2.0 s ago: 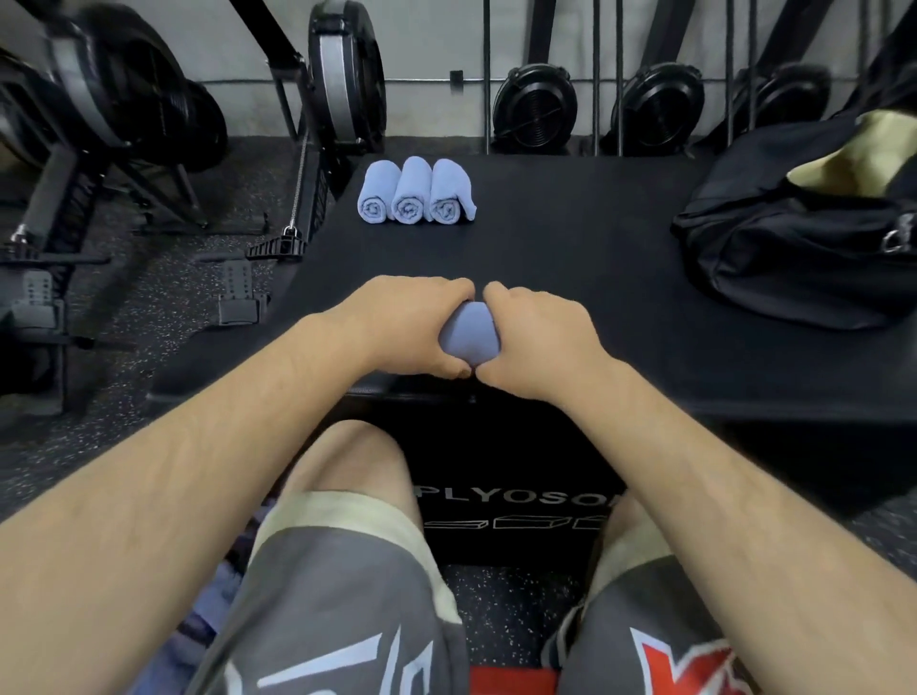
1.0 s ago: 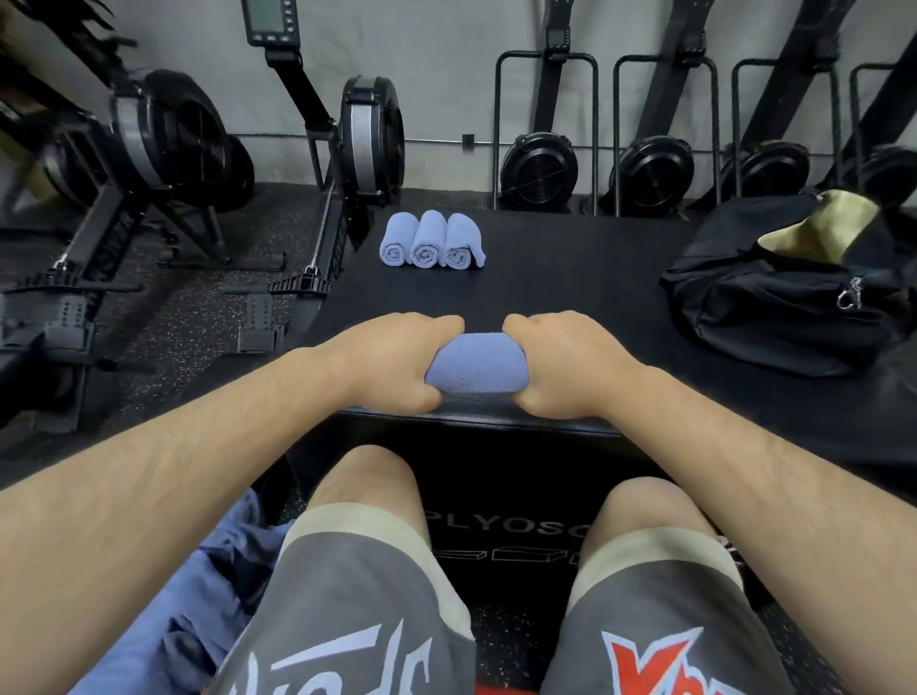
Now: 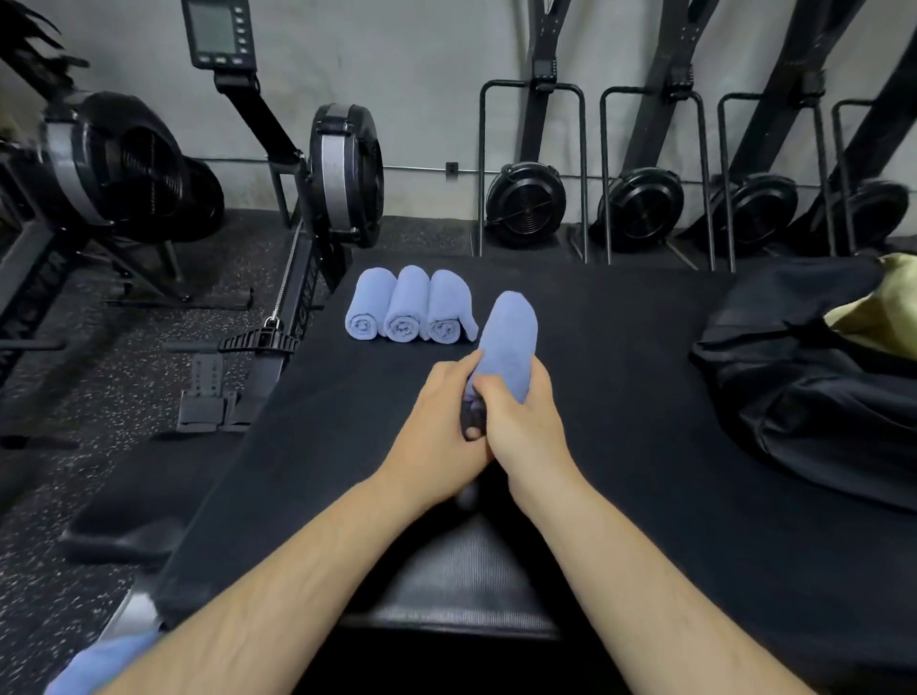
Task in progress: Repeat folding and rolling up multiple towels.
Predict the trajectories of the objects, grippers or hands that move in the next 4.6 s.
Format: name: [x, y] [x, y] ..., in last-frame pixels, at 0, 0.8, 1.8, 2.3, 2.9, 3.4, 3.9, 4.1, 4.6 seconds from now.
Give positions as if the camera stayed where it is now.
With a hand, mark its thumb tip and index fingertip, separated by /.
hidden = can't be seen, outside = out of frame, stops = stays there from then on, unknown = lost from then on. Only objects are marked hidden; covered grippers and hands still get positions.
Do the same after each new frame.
rolled light blue towel: [504, 344] [478, 304] [471, 318] stops
left hand: [497, 428]/[492, 367] [442, 340]/[432, 305] [389, 385]/[408, 386] outside outside outside outside outside outside
right hand: [479, 389]/[494, 361] [476, 314]/[488, 345] [402, 376]/[402, 406] outside outside outside outside outside outside

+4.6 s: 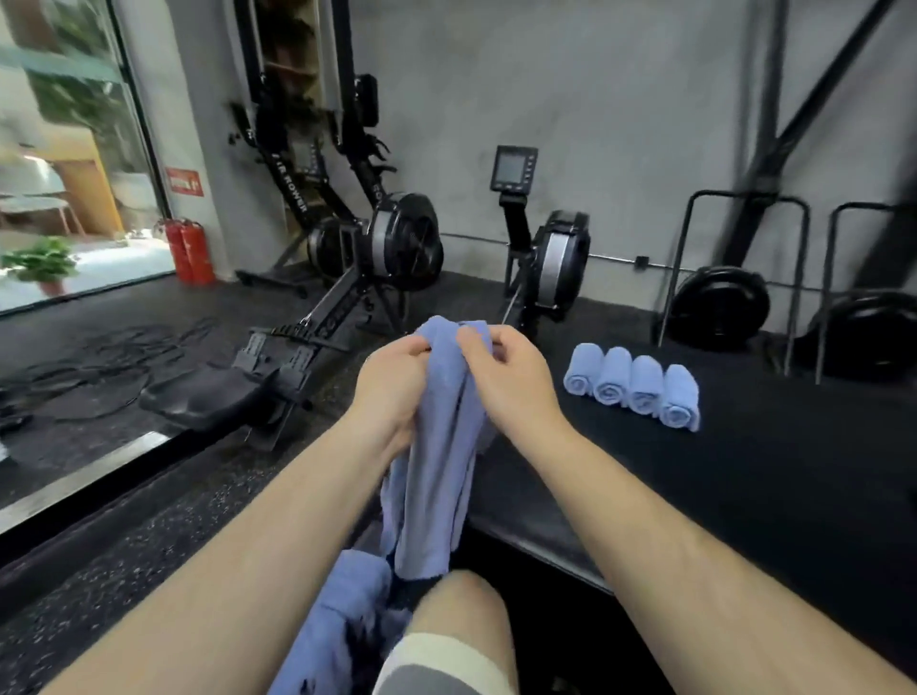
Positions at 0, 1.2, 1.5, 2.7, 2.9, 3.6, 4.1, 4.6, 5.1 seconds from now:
light blue Yoga Fitness towel: [437, 444] [738, 424] [738, 422] [786, 353] [803, 347] [729, 365] [725, 344] [683, 481] [681, 498]
left hand: [443, 368]/[448, 369] [630, 312]/[643, 293] [645, 288]/[645, 282] [647, 202]/[660, 147] [662, 167]/[674, 104] [613, 207]/[626, 213] [615, 269]/[625, 270] [567, 468]/[578, 467] [575, 521]/[584, 515]
right hand: [468, 332]/[463, 348] [893, 347]/[892, 352] outside outside outside outside [908, 308]/[910, 336] [820, 565]/[821, 570] [822, 629]/[815, 604]

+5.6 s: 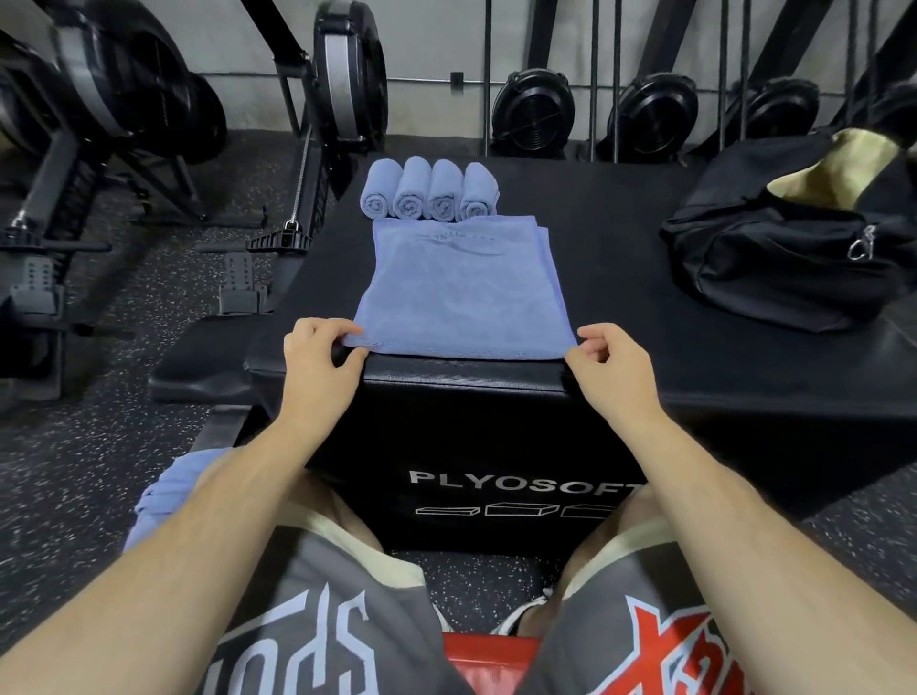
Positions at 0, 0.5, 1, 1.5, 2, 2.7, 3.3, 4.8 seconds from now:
light blue Yoga Fitness towel: [461, 289] [462, 289] [471, 309] [463, 314] [469, 327] [458, 323] stops
left hand: [362, 354]/[364, 340] [362, 330]/[359, 332] [365, 326]/[375, 324] [426, 290]/[420, 281] [408, 242]/[395, 227] [402, 235]/[410, 216] [389, 212]/[401, 207] [399, 225]/[402, 210]
right hand: [574, 352]/[574, 335] [568, 335]/[581, 311] [574, 339]/[577, 324] [470, 287]/[479, 291] [427, 272]/[428, 250] [407, 230]/[412, 229] [413, 211]/[410, 211] [409, 214]/[411, 218]

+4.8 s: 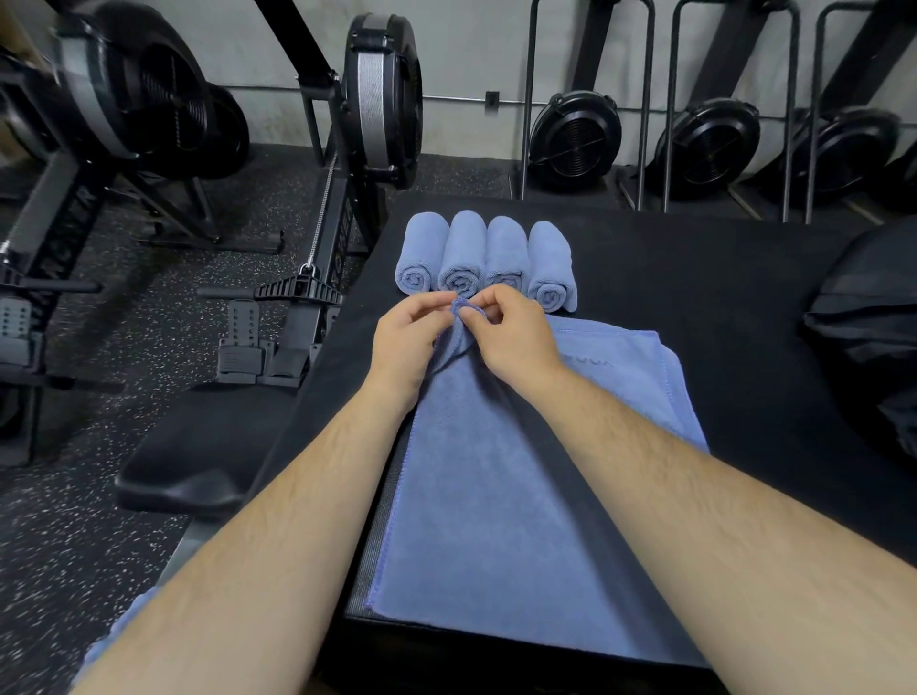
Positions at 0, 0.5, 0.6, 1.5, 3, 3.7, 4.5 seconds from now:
light blue Yoga Fitness towel: [530, 480] [546, 474] [542, 473] [536, 475] [544, 457] [579, 390] [759, 320]
left hand: [450, 321]/[455, 300] [442, 311]/[450, 305] [441, 312]/[450, 305] [444, 312]/[448, 306] [428, 299]/[431, 300] [387, 147]/[390, 144] unknown
right hand: [464, 306]/[468, 312] [537, 326]/[574, 344] [575, 329]/[598, 343] [663, 338]/[655, 340] [710, 339]/[695, 342] [886, 190]/[883, 197] unknown

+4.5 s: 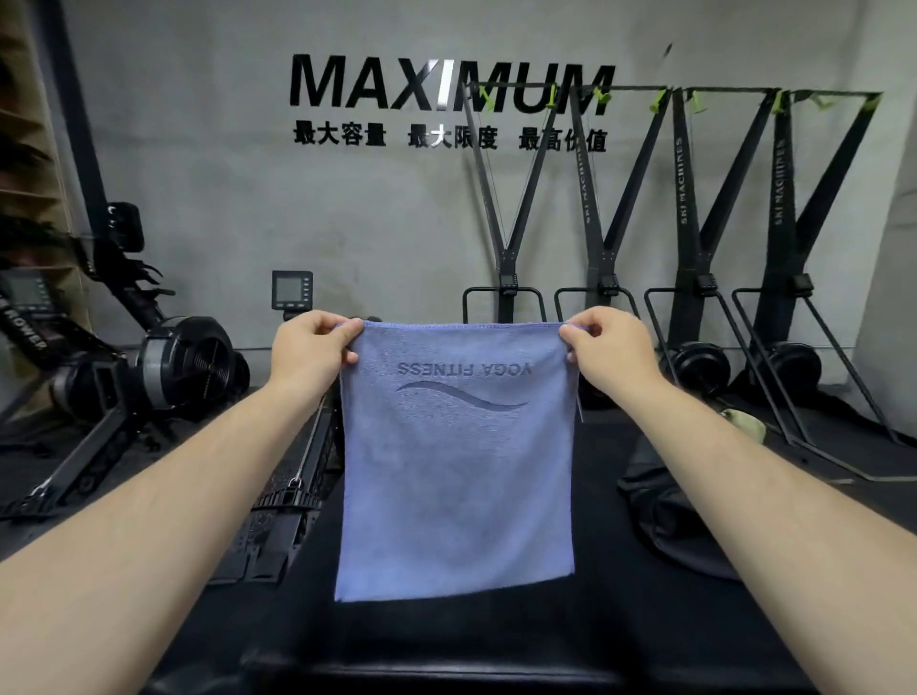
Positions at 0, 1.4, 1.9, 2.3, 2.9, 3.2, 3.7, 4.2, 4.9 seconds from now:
light blue Yoga Fitness towel: [458, 456] [445, 568] [443, 583] [442, 582] [442, 582] [437, 584] [431, 572] [448, 589] [444, 577]
left hand: [355, 319]/[354, 330] [350, 620]/[358, 608] [336, 645]/[357, 637] [400, 585]/[385, 578] [406, 500]/[401, 505] [384, 499]/[375, 499] [371, 513]/[387, 491] [446, 523]/[442, 504] [413, 512]/[409, 496]
right hand: [574, 324]/[568, 331] [555, 609]/[543, 602] [549, 632]/[538, 625] [482, 588]/[493, 581] [456, 520]/[466, 503] [456, 521]/[466, 505] [457, 521]/[465, 506] [492, 506]/[491, 494] [432, 525]/[437, 507]

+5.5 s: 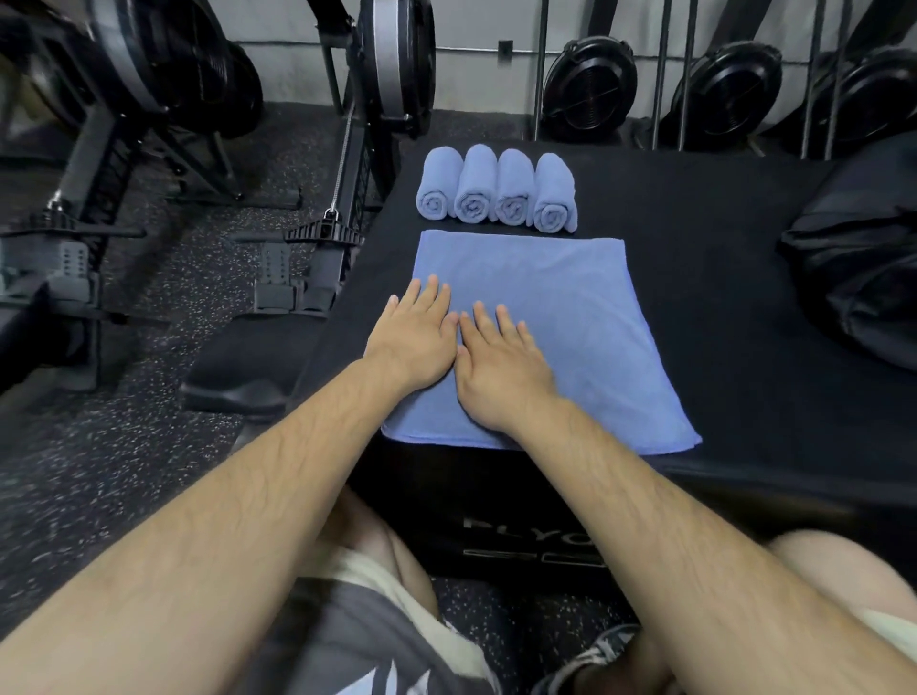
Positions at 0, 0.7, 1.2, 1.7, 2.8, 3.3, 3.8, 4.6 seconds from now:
light blue Yoga Fitness towel: [537, 341] [537, 341] [539, 352] [544, 351] [508, 346] [533, 344] [524, 345] [516, 334]
left hand: [449, 313]/[441, 283] [425, 429]/[408, 383] [406, 410]/[432, 378] [426, 303]/[420, 287] unknown
right hand: [462, 344]/[466, 310] [451, 441]/[447, 409] [438, 430]/[446, 413] [437, 425]/[471, 439] [533, 385]/[522, 392] [613, 403]/[598, 402] [603, 405]/[594, 391] [524, 407]/[518, 373]

